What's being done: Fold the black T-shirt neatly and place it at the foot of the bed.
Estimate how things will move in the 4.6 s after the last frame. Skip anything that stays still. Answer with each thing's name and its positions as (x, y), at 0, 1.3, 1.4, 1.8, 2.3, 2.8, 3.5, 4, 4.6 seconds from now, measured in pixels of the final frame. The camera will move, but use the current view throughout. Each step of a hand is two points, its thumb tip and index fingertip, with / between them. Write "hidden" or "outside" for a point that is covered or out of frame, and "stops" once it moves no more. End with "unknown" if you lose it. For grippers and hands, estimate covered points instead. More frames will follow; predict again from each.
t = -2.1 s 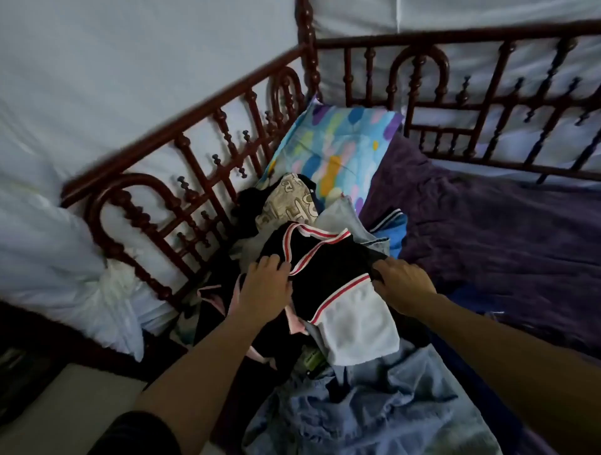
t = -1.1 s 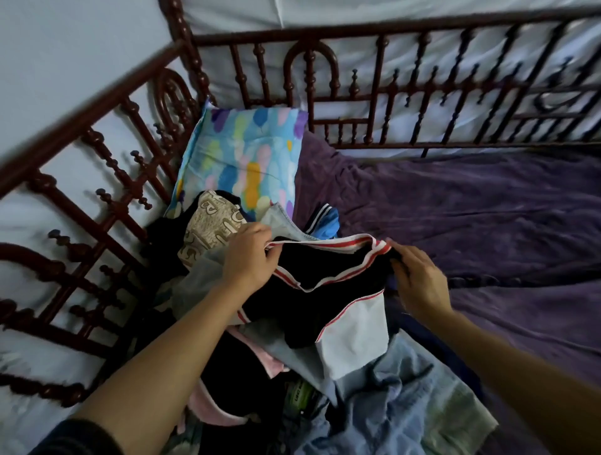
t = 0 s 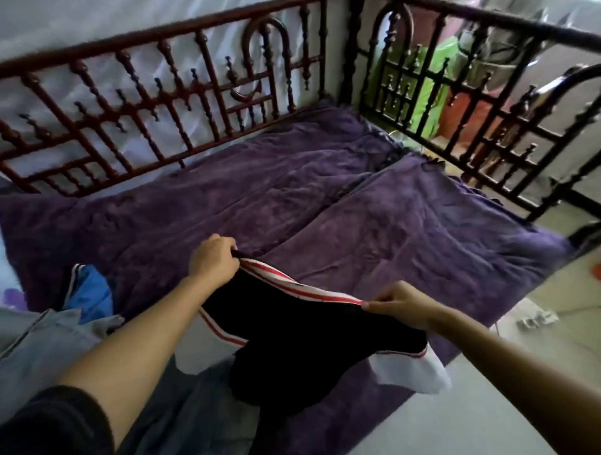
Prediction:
black T-shirt with white sleeves: (305, 342) (399, 256) (390, 266) (393, 269) (396, 278) (382, 256) (357, 251) (367, 273) (363, 276)
left hand: (230, 257)/(236, 250) (370, 208)/(371, 205) (353, 229)/(352, 228) (306, 293)/(294, 292) (353, 314)/(351, 325) (313, 274)/(308, 274) (315, 312)/(309, 316) (323, 375)/(314, 367) (347, 373)/(344, 362)
right hand: (360, 305)/(376, 319) (475, 252)/(472, 248) (455, 245)/(451, 239) (364, 236)/(358, 229) (411, 255)/(413, 253) (381, 210)/(382, 207) (389, 301)/(376, 284) (430, 309)/(412, 299) (439, 303)/(446, 304)

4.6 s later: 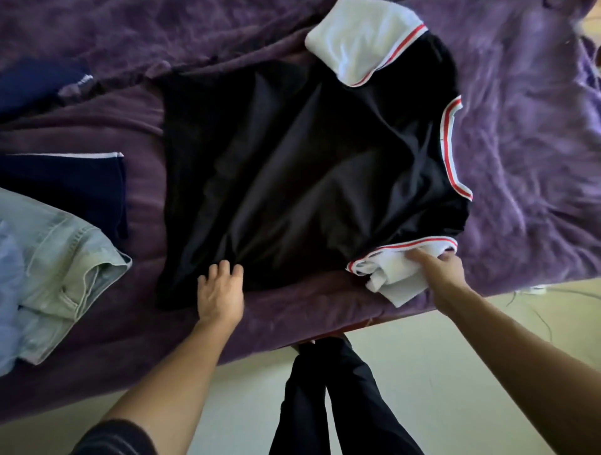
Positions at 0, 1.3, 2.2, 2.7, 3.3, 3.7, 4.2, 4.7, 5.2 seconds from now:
black T-shirt with white sleeves: (315, 169) (318, 139) (300, 137) (278, 115) (270, 133) (236, 127) (212, 141) (227, 151) (226, 154)
left hand: (231, 289)/(236, 273) (270, 143)/(266, 127) (345, 148)/(364, 129) (266, 148)/(266, 138) (287, 157)/(296, 140) (208, 175)/(213, 167) (145, 159)/(140, 147) (210, 147)/(189, 120) (217, 221)/(209, 180)
right hand: (406, 252)/(415, 256) (366, 26)/(377, 22) (429, 108)/(442, 108) (332, 65)/(345, 55) (342, 107)/(354, 107) (248, 88)/(273, 70) (204, 112)/(198, 95) (228, 135)/(230, 106) (252, 208)/(239, 165)

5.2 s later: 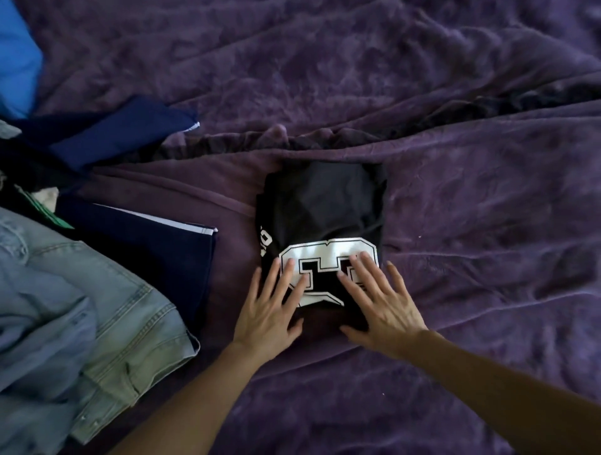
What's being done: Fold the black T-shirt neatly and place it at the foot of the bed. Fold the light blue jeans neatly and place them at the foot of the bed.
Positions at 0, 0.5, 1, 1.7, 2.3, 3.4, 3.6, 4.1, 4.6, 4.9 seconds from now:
black T-shirt with white sleeves: (322, 239) (332, 240) outside outside outside stops
light blue jeans with green tag: (42, 361) (42, 361) (42, 361) (42, 361) (42, 361) (42, 361) (42, 361) (42, 361) (42, 361) (61, 375)
left hand: (300, 323)/(301, 274) (288, 286)/(311, 256) outside outside outside outside outside outside outside outside
right hand: (344, 323)/(341, 269) (376, 306)/(357, 260) outside outside outside outside outside outside outside outside

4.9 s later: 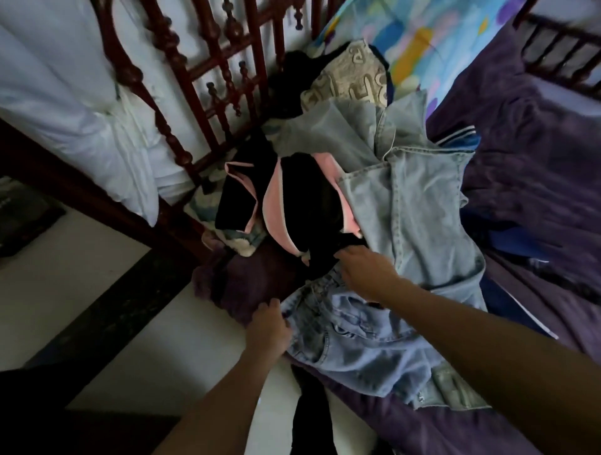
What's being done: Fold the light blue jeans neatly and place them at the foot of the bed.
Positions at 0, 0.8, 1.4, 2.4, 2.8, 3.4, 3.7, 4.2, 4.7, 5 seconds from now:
light blue jeans with green tag: (366, 342) (381, 334) (582, 304) outside outside outside outside (586, 453) outside outside
left hand: (285, 317)/(278, 302) (365, 295)/(360, 308) outside unknown
right hand: (337, 271)/(336, 251) (436, 328)/(444, 328) outside unknown

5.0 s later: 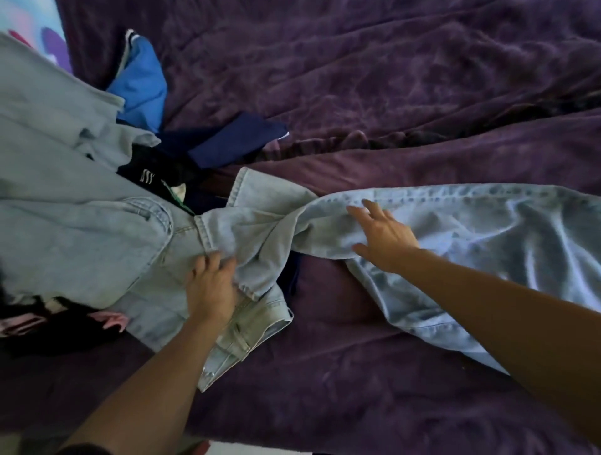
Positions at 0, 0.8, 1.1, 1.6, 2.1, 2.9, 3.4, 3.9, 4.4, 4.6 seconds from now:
light blue jeans with green tag: (423, 253) (419, 261) (430, 272) (427, 299) (393, 290) (400, 282) (433, 293) (421, 275) (503, 303) (501, 306)
left hand: (233, 287)/(233, 259) (269, 223)/(272, 218) (297, 282)/(307, 272) (235, 249)/(240, 236) (231, 202)/(218, 212) (234, 307)/(218, 319) (224, 336)/(216, 320) (531, 439)/(525, 424) (510, 356)/(502, 348) (554, 385)/(534, 367)
right hand: (357, 246)/(350, 209) (357, 299)/(355, 289) (389, 355)/(393, 369) (362, 296)/(358, 281) (394, 216)/(401, 206) (365, 340)/(368, 313) (464, 374)/(464, 344) outside outside outside

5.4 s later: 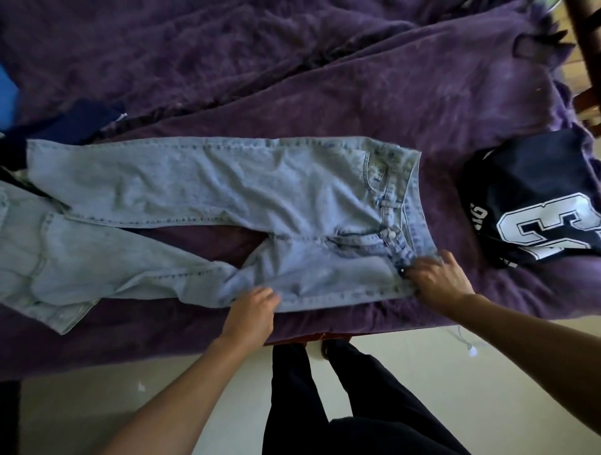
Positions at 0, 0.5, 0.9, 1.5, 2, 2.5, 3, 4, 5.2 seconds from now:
light blue jeans with green tag: (244, 216) (231, 195) (255, 190) (243, 192) (217, 186) (146, 181) (161, 186) (163, 176) (174, 179)
left hand: (262, 312)/(272, 307) (239, 213)/(240, 219) (256, 148)/(258, 153) (187, 236)/(184, 232) (76, 283)/(61, 276) (20, 211)/(16, 201) (51, 208)/(57, 206) outside/(3, 142) (33, 176)/(30, 177)
right hand: (422, 291)/(416, 283) (408, 209)/(426, 207) (381, 178)/(402, 164) (350, 163)/(350, 127) (208, 207)/(221, 209) (179, 182)/(176, 186) (152, 146)/(150, 141) (167, 146)/(171, 144) (134, 206)/(138, 179)

